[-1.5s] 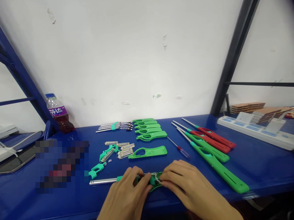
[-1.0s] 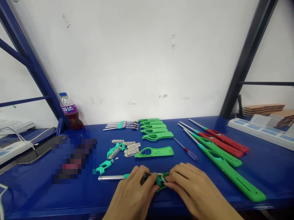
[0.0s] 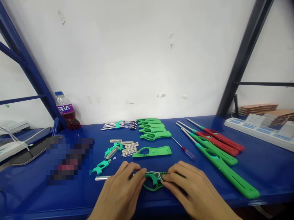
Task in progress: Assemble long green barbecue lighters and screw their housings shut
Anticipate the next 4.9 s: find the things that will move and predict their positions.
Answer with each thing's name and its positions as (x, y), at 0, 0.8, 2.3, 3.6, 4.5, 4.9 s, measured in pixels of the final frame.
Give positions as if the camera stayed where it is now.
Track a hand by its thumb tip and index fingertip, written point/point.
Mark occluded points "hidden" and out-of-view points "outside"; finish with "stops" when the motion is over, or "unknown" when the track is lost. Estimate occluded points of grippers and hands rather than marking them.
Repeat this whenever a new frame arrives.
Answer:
left hand: (140, 175)/(148, 171) (142, 174)/(148, 172) (152, 185)/(152, 179) (149, 181)/(151, 179) stops

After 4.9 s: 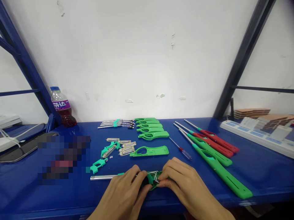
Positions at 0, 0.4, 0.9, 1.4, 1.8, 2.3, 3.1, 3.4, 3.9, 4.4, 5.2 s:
left hand: (147, 182)/(149, 179) (146, 180)/(148, 180) (147, 177)/(149, 177) (150, 182)/(149, 179) (151, 183)/(150, 182) (151, 184)/(154, 177) (148, 182)/(153, 177) (149, 182)/(153, 174) (149, 182)/(154, 173) (149, 182)/(151, 174) (149, 182)/(150, 177)
right hand: (159, 179)/(162, 186) (160, 180)/(159, 185) (161, 181)/(158, 186) (162, 181)/(160, 186) (162, 179)/(154, 175) (160, 181)/(154, 179) (162, 173)/(156, 177) (164, 171)/(158, 177) (161, 168)/(157, 170) (160, 169)/(156, 171) (160, 172)/(157, 175)

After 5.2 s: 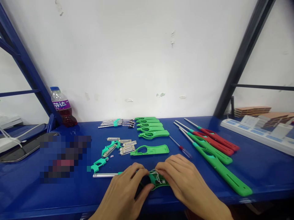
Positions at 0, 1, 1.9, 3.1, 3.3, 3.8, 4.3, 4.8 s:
clear gas cartridge: hidden hidden hidden hidden hidden hidden (135, 150) (140, 147)
left hand: (149, 180)/(150, 175) (150, 181)/(150, 176) (147, 181)/(154, 175) (121, 153)/(126, 153) (110, 149)/(114, 152) (119, 154)/(121, 154) (123, 154)/(126, 152) (111, 152)/(112, 152)
right hand: (160, 170)/(157, 173) (161, 169)/(156, 169) (160, 170)/(156, 174) (160, 155)/(155, 154) (153, 147)/(147, 149) (151, 146)/(142, 151) (137, 158)/(131, 146) (140, 150)/(138, 150)

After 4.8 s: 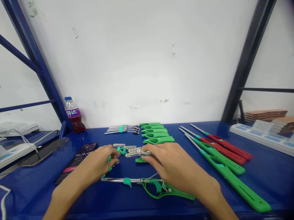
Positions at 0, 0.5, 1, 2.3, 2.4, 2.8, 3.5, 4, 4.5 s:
clear gas cartridge: (145, 153) (149, 148) (149, 150) (147, 149) (147, 149) (147, 149) (142, 152) (139, 154) (165, 155)
tiny metal valve lever: (117, 163) (118, 161) hidden (137, 148) (137, 148) (137, 149) (136, 152) (134, 155) hidden
left hand: (117, 158)/(118, 158) (114, 158)/(117, 161) (121, 153)/(122, 157) (139, 146)/(138, 149) (139, 145)/(138, 149) (139, 146)/(138, 150) (142, 153)/(134, 147) (141, 154)/(123, 158) (153, 158)/(154, 161)
right hand: (145, 157)/(143, 156) (149, 152)/(148, 152) (148, 153)/(148, 153) (147, 152)/(143, 153) (147, 152)/(144, 154) (147, 151)/(143, 152) (148, 152)/(139, 154) (157, 159)/(142, 160) (165, 161)/(160, 155)

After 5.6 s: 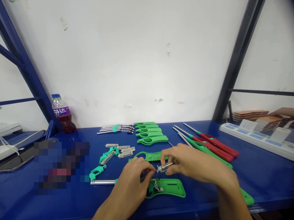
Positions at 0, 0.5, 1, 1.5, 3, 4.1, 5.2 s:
clear gas cartridge: (166, 167) (166, 167) (166, 168) (167, 168) (169, 170) (169, 169) (171, 175)
left hand: (152, 170)/(156, 175) (152, 170)/(157, 176) (152, 169)/(156, 178) (153, 172)/(159, 176) (153, 172)/(157, 178) (153, 171)/(157, 178) (143, 178)/(148, 188)
right hand: (169, 171)/(164, 169) (168, 171)/(165, 170) (168, 174)/(165, 171) (168, 177)/(169, 173) (167, 180)/(167, 174) (167, 180)/(168, 178) (168, 179)/(171, 181)

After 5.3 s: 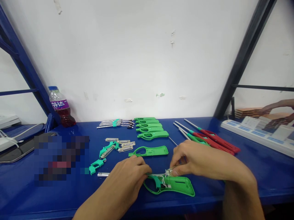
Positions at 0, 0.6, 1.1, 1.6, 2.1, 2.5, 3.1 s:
clear gas cartridge: (172, 171) (173, 177) (172, 178) (173, 174) (173, 177) (173, 179) (172, 182)
left hand: (144, 173)/(151, 180) (157, 193)/(158, 184) (156, 194)/(159, 184) (157, 193)/(159, 186) (156, 193)/(157, 187) (156, 193)/(156, 190) (156, 193)/(157, 187)
right hand: (170, 176)/(172, 177) (175, 184)/(173, 180) (177, 185)/(173, 182) (176, 181)/(172, 175) (179, 181)/(172, 181) (181, 179)/(172, 185) (179, 179)/(181, 191)

